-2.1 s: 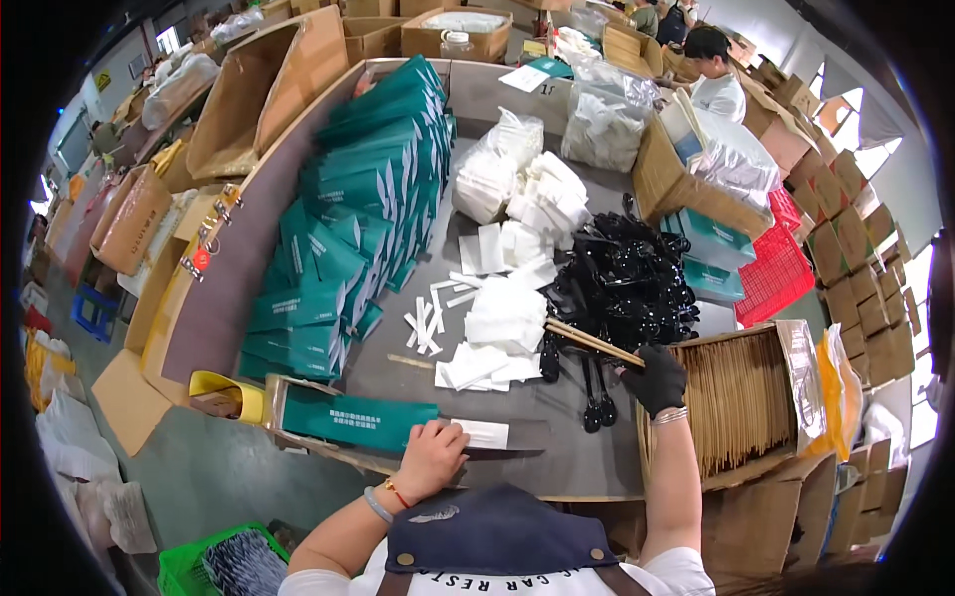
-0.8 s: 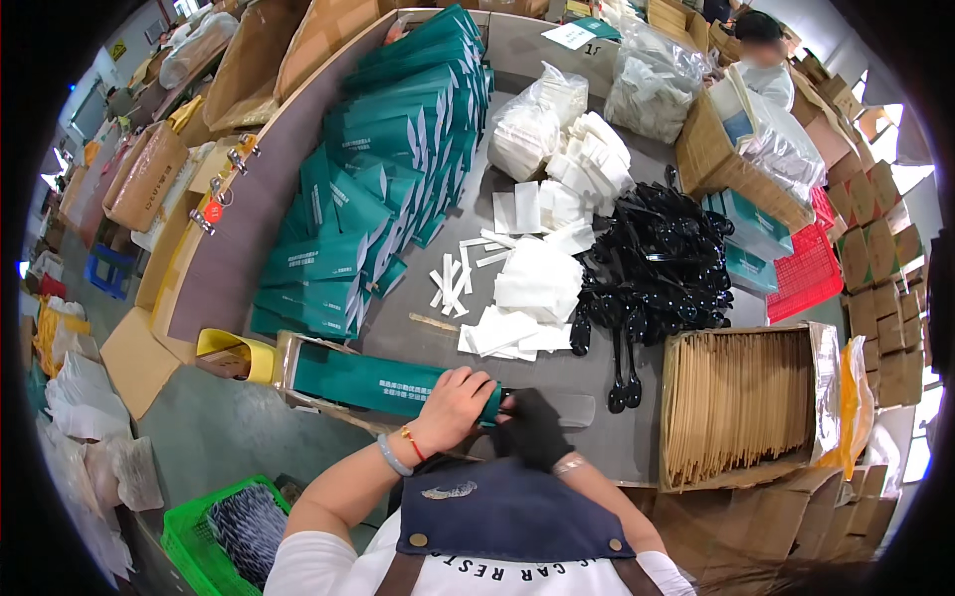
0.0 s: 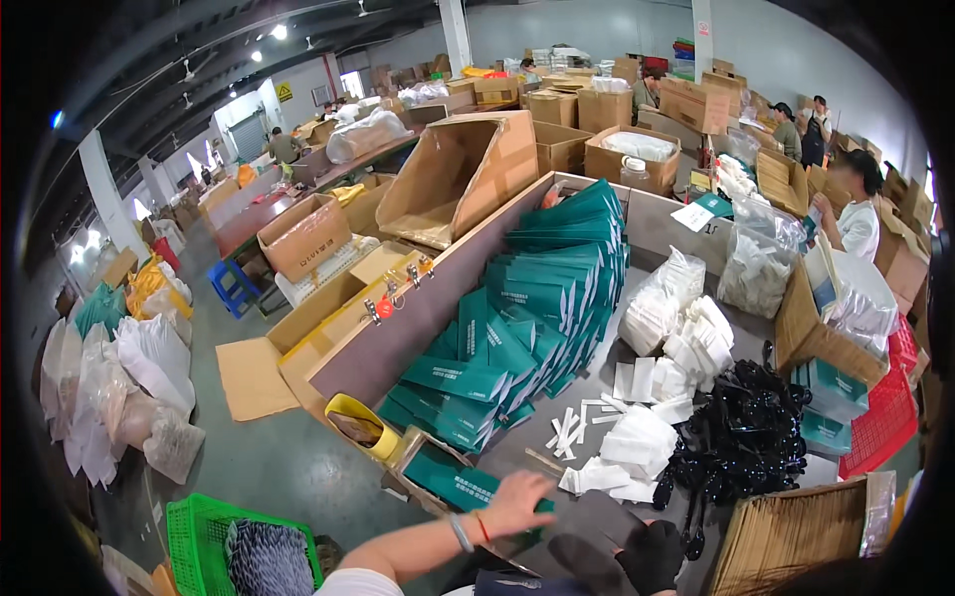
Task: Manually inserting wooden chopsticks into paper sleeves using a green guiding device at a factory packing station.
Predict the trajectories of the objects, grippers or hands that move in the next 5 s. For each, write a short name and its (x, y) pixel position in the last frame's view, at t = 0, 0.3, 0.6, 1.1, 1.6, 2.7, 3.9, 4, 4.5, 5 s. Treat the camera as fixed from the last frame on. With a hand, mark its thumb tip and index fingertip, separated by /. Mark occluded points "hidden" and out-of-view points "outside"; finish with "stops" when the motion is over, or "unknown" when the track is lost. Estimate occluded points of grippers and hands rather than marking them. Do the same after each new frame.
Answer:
clear plastic guide: (600, 524) (600, 527) (600, 533) (586, 540) stops
wooden chopsticks: hidden hidden hidden hidden hidden hidden (710, 528) (699, 518) (691, 520) (704, 533)
left hand: (543, 495)/(544, 468) (554, 529)/(546, 488) (552, 527)/(536, 483) (552, 525)/(537, 482) (556, 525)/(538, 481) (564, 441)/(559, 440) (580, 493)/(584, 474) (578, 495)/(584, 473) (578, 491)/(585, 475) (585, 494)/(589, 481)
right hand: (621, 552)/(648, 532) (615, 564)/(637, 542) (660, 548)/(661, 528) (638, 551)/(644, 539) (609, 562)/(630, 540) (763, 586)/(781, 582) (684, 557)/(690, 558) (673, 553)/(686, 553) (666, 556)/(686, 551) (661, 566)/(673, 558)

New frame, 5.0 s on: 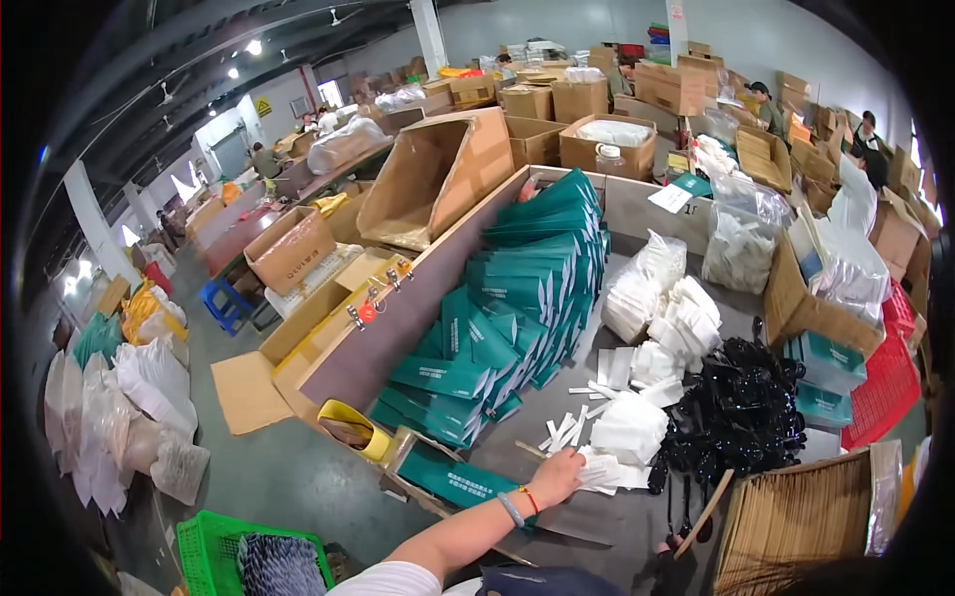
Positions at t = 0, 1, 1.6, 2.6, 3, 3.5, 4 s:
clear plastic guide: (575, 523) (575, 523) (575, 523) (605, 511) (589, 526) stops
green paper sleeve: (466, 486) (466, 486) (478, 491) (445, 431) (433, 405) stops
wooden chopsticks: (704, 513) (616, 510) (559, 531) hidden hidden hidden hidden
black plastic spoon: (670, 514) (597, 525) (569, 519) hidden hidden hidden hidden
folded white napkin: (600, 471) (582, 526) (563, 524) hidden hidden hidden hidden
left hand: (579, 481)/(581, 468) (540, 548)/(562, 530) (535, 538)/(553, 502) (500, 430)/(505, 415) (542, 516)/(523, 469) (563, 452)/(555, 433) (549, 435)/(544, 438)
right hand: (662, 548)/(674, 539) (618, 549)/(628, 525) (600, 543)/(595, 524) (621, 543)/(646, 512) (603, 557)/(624, 526) (634, 521)/(658, 501) (773, 569)/(781, 567)

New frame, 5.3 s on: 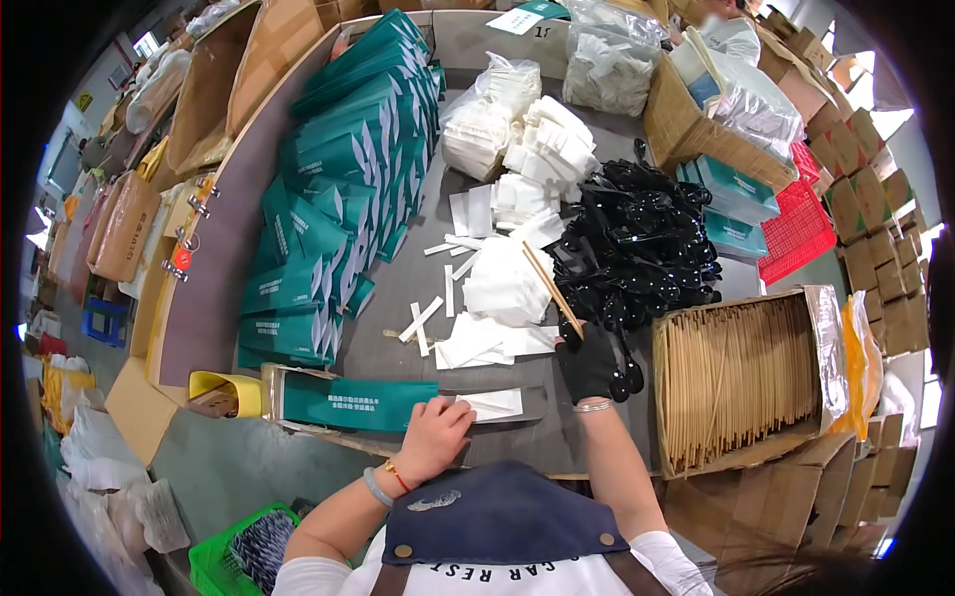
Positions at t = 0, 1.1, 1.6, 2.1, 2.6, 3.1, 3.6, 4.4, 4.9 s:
clear plastic guide: (500, 404) (500, 404) (500, 404) (507, 384) (500, 407) stops
green paper sleeve: (360, 402) (356, 404) (380, 405) (335, 350) (280, 311) stops
wooden chopsticks: (554, 291) (493, 410) hidden hidden hidden hidden hidden hidden hidden
wooden chopsticks: hidden hidden hidden hidden hidden hidden hidden (631, 352) (598, 394)
black plastic spoon: (567, 323) (492, 398) hidden hidden hidden hidden hidden hidden hidden
black plastic spoon: hidden hidden hidden hidden (612, 364) (612, 364) (612, 364) (606, 370) (571, 402)
folded white napkin: hidden hidden hidden hidden hidden hidden (476, 335) (493, 408) (488, 409)
left hand: (465, 443)/(475, 417) (437, 433)/(437, 388) (475, 429)/(492, 390) (407, 377)/(421, 370) (445, 410)/(403, 363) (421, 338)/(411, 324) (460, 356)/(452, 343) (469, 427)/(471, 403) (456, 448)/(467, 423)
right hand: (562, 341)/(578, 326) (545, 414)/(534, 397) (485, 425)/(493, 404) (546, 412)/(561, 373) (526, 434)/(537, 393) (567, 391)/(583, 368) (719, 406)/(725, 406) (608, 401)/(625, 392) (590, 431)/(602, 413)

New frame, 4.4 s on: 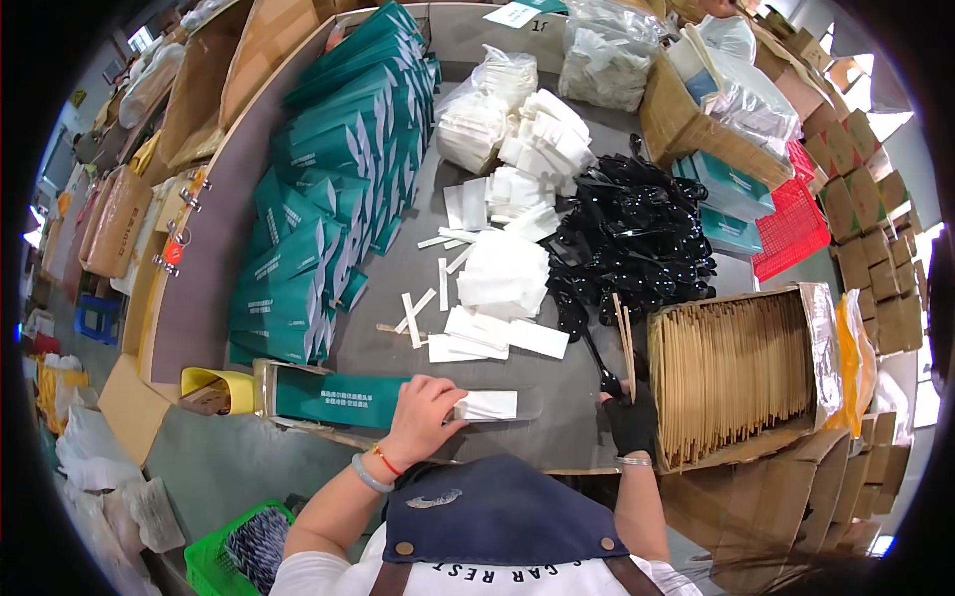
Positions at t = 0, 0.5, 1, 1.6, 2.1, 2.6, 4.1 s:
clear plastic guide: (495, 404) (495, 404) (495, 404) (495, 404) (495, 381) (494, 402) (497, 402)
green paper sleeve: (354, 399) (354, 399) (353, 400) (375, 401) (322, 347) (271, 283) (271, 283)
wooden chopsticks: (625, 347) (592, 389) (487, 404) (485, 412) hidden hidden hidden
black plastic spoon: (600, 365) (566, 398) (479, 395) hidden hidden hidden hidden
left hand: (463, 423)/(465, 399) (450, 445)/(460, 419) (433, 434)/(430, 395) (458, 424)/(470, 382) (400, 374)/(415, 360) (438, 406)/(397, 359) (514, 351)/(513, 337)
right hand: (602, 397)/(619, 387) (584, 426)/(597, 408) (538, 414)/(530, 394) (496, 415)/(500, 403) (531, 410)/(545, 368) (528, 428)/(538, 387) (716, 391)/(707, 395)

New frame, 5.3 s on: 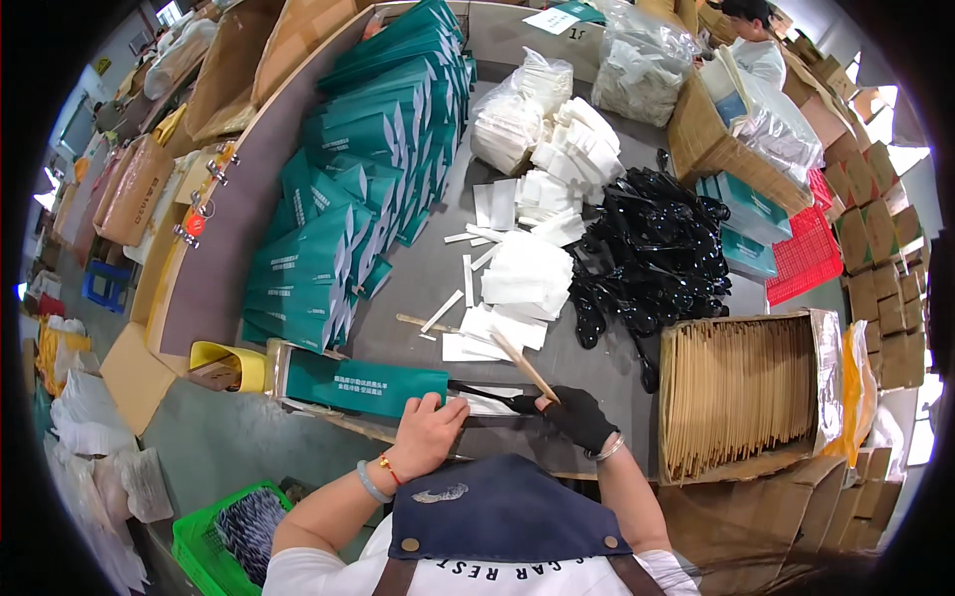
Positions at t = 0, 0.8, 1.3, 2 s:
green paper sleeve: (366, 386) (385, 389) (344, 352) (284, 277)
wooden chopsticks: (525, 367) (499, 407) hidden hidden
left hand: (456, 431)/(466, 410) (469, 423)/(481, 380) (428, 385)/(448, 374) (452, 400)/(415, 350)
right hand: (542, 405)/(544, 401) (522, 412)/(527, 403) (534, 420)/(547, 382) (513, 432)/(524, 391)

